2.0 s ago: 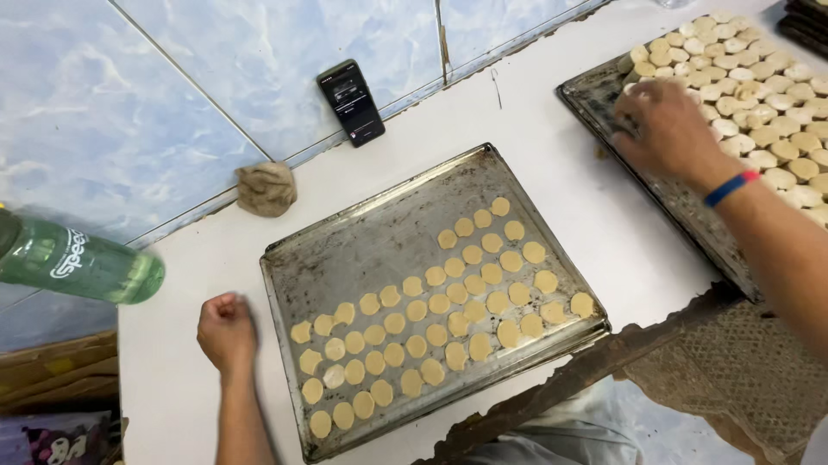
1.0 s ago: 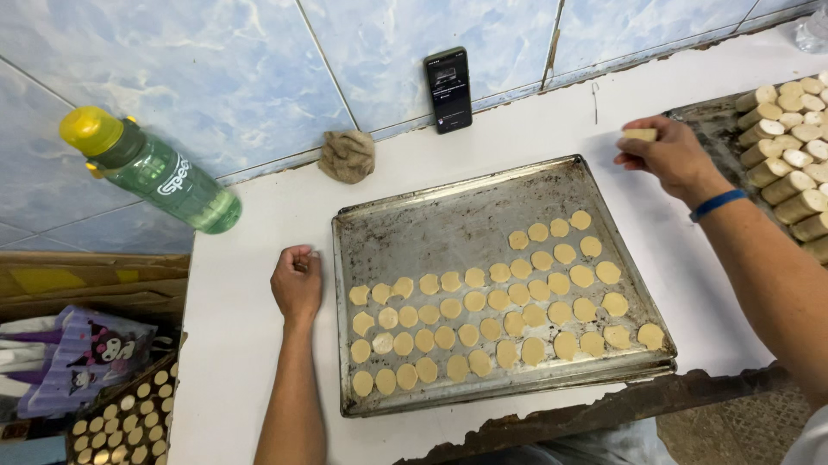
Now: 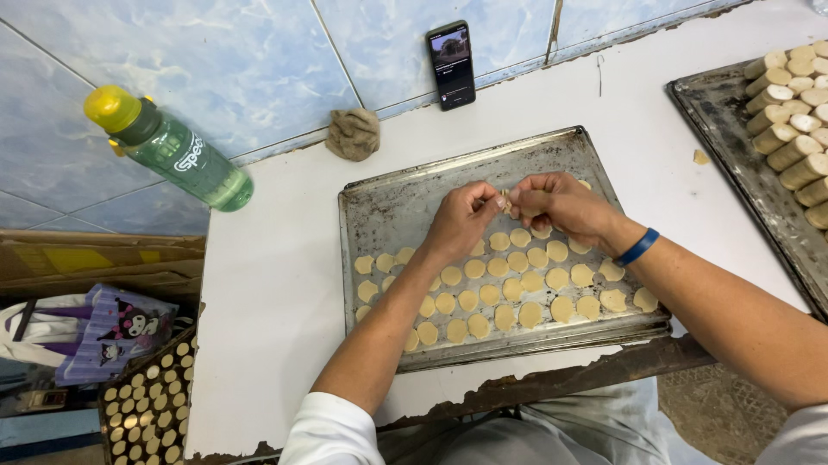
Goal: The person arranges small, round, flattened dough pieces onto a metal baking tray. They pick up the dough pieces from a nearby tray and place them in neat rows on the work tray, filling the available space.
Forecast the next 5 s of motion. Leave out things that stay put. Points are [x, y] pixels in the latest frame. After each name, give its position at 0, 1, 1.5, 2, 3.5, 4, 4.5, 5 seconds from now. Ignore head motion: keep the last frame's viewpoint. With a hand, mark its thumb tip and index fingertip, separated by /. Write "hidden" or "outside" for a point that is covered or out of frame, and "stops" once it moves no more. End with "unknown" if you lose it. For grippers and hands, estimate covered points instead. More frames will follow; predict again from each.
stack of dough slices: [510, 201] [517, 211] [483, 213] [472, 212] [434, 221] [406, 225] [379, 229] [381, 216]
left hand: [503, 198]/[499, 209] [469, 217]/[463, 224] [479, 231]/[456, 234] [466, 217]/[463, 223] [408, 226]/[402, 233] [377, 232]/[368, 241] [363, 232]/[359, 234] [379, 226]/[372, 230]
right hand: [513, 197]/[514, 209] [506, 203]/[510, 219] [483, 205]/[473, 205] [474, 214]/[474, 217] [439, 219]/[439, 222] [407, 221]/[406, 229] [383, 225]/[380, 233] [379, 212]/[375, 216]

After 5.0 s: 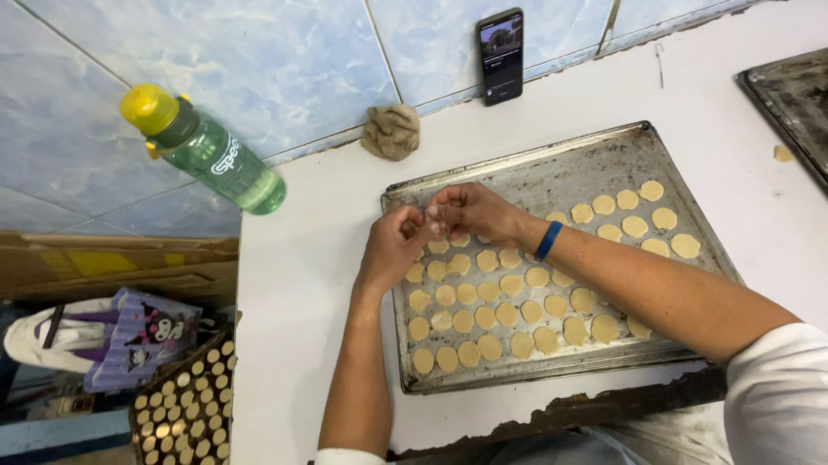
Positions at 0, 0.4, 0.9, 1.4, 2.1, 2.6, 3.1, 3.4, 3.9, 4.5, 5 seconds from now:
stack of dough slices: [435, 214] [423, 216] [447, 210] [455, 212] [461, 205] [483, 203] [510, 198] [533, 190] [535, 193] [563, 190] hidden
round dough slice: hidden hidden [427, 215] [414, 220] hidden hidden [410, 228] stops
left hand: [435, 225]/[427, 230] [417, 218]/[421, 218] [422, 219]/[423, 224] [404, 215]/[410, 224] [451, 206]/[445, 211] [476, 202]/[471, 207] [488, 206]/[480, 207] [504, 202]/[492, 204] [531, 189]/[527, 195] [547, 191]/[533, 200] [501, 186]/[498, 187]
right hand: [433, 210]/[427, 214] [424, 220]/[427, 220] [428, 226]/[423, 204] [441, 216]/[432, 207] [462, 203]/[465, 208] [485, 201]/[488, 208] [509, 203]/[512, 198] [529, 192]/[523, 181] [539, 194]/[540, 200] [570, 190]/[569, 197] [616, 179]/[612, 168]

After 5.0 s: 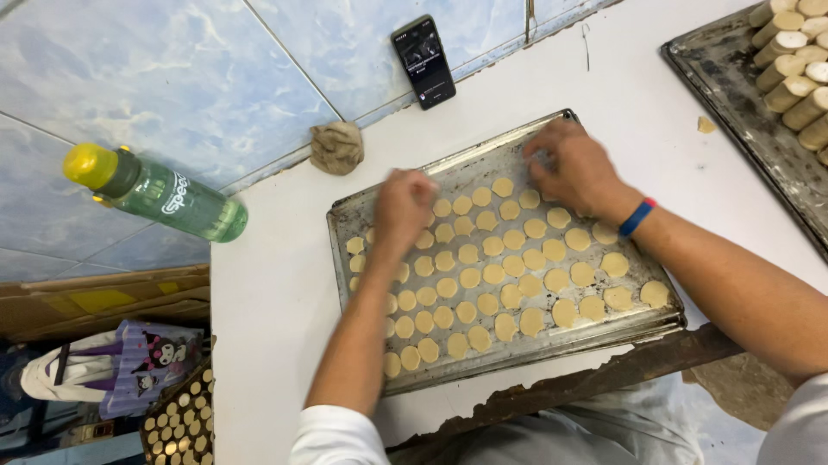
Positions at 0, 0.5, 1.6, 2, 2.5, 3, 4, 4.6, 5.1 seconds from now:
stack of dough slices: hidden hidden hidden hidden hidden [733, 13] [537, 147] [562, 142] [578, 146]
left hand: [432, 189]/[429, 190] [302, 255]/[306, 257] [289, 270]/[292, 263] [298, 261]/[295, 254] [298, 263]/[293, 257] [304, 259]/[298, 255] [504, 142]/[503, 153] [551, 146]/[542, 155] [520, 172]/[518, 179]
right hand: [536, 168]/[531, 157] [614, 111]/[609, 108] [618, 127]/[612, 122] [606, 125]/[604, 120] outside [728, 22]/[739, 1] [522, 133]/[520, 146] [567, 146]/[560, 149] [578, 153]/[576, 148]

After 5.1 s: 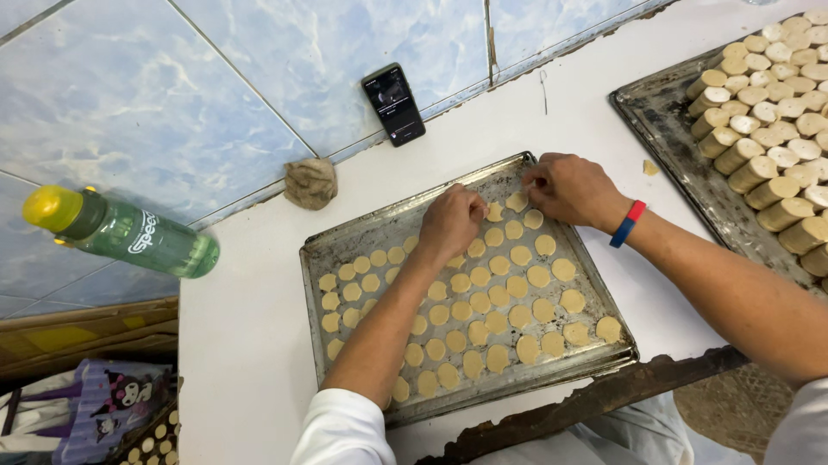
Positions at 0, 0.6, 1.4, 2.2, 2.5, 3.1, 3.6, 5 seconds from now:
stack of dough slices: [533, 185] [529, 181] hidden [514, 184] [518, 188] [515, 186] [507, 181] [427, 211]
left hand: [481, 210]/[480, 216] [505, 199]/[500, 203] [494, 205]/[492, 210] [504, 190]/[500, 193] [494, 190]/[493, 192] [499, 190]/[498, 193] [494, 181]/[489, 188] [413, 212]/[412, 215]
right hand: [534, 192]/[532, 187] [525, 189]/[514, 172] [550, 179]/[547, 177] [515, 190]/[515, 195] [525, 180]/[524, 190] [516, 176]/[515, 187] [506, 182]/[497, 173] [429, 210]/[423, 205]

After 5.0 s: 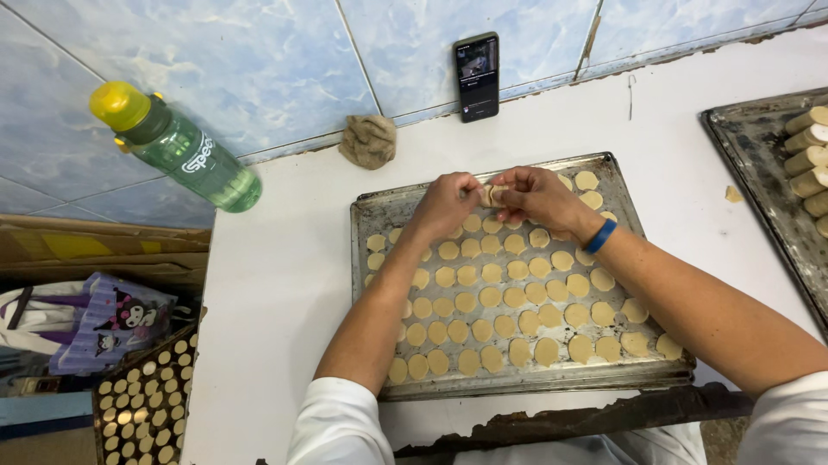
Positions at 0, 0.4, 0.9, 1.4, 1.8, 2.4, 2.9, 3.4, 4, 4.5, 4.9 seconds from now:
stack of dough slices: [494, 195] [473, 195] [481, 188] [444, 202] [443, 206] [429, 196] [427, 200] hidden hidden hidden [421, 196]
left hand: [480, 192]/[477, 196] [444, 200]/[439, 204] [427, 196]/[424, 203] [435, 201]/[429, 207] [409, 202]/[407, 206] [401, 196]/[402, 203] [410, 193]/[409, 197] [416, 203]/[412, 198] [391, 200]/[389, 206] [386, 211]/[382, 214] [408, 208]/[401, 209]
right hand: [498, 194]/[491, 188] [467, 201]/[461, 192] [480, 188]/[473, 182] [441, 207]/[437, 197] [436, 206]/[430, 201] [432, 199]/[439, 188] [429, 187]/[431, 188] [430, 200]/[429, 204] [431, 200]/[432, 202] [416, 206]/[424, 203] [415, 207]/[411, 192]

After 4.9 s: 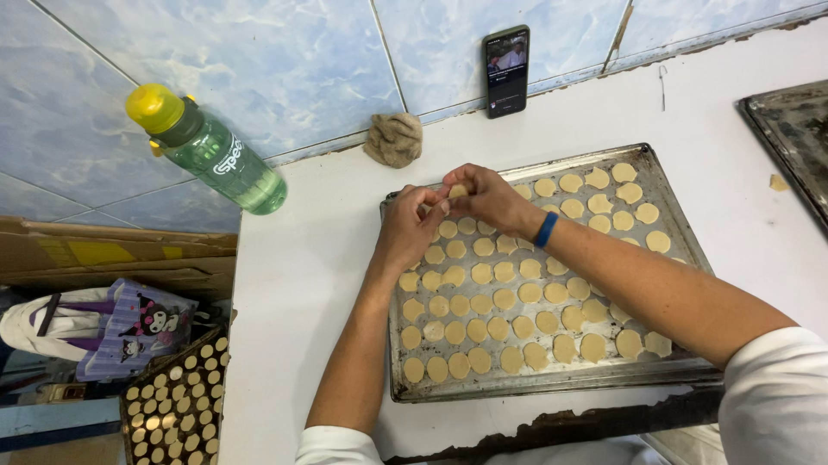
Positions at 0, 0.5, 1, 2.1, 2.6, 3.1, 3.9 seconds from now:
stack of dough slices: [458, 192] hidden hidden [741, 261] [735, 259] stops
left hand: [447, 204]/[439, 205] [443, 202]/[446, 209] [399, 203]/[399, 208] [487, 208]/[485, 193] [476, 208]/[473, 192] [475, 210]/[474, 199] [392, 318]/[385, 311]
right hand: [451, 203]/[447, 188] [448, 209]/[462, 210] [471, 199]/[478, 202] [717, 258]/[715, 251] [709, 256]/[706, 251] [710, 256]/[707, 252] [701, 260]/[696, 250]

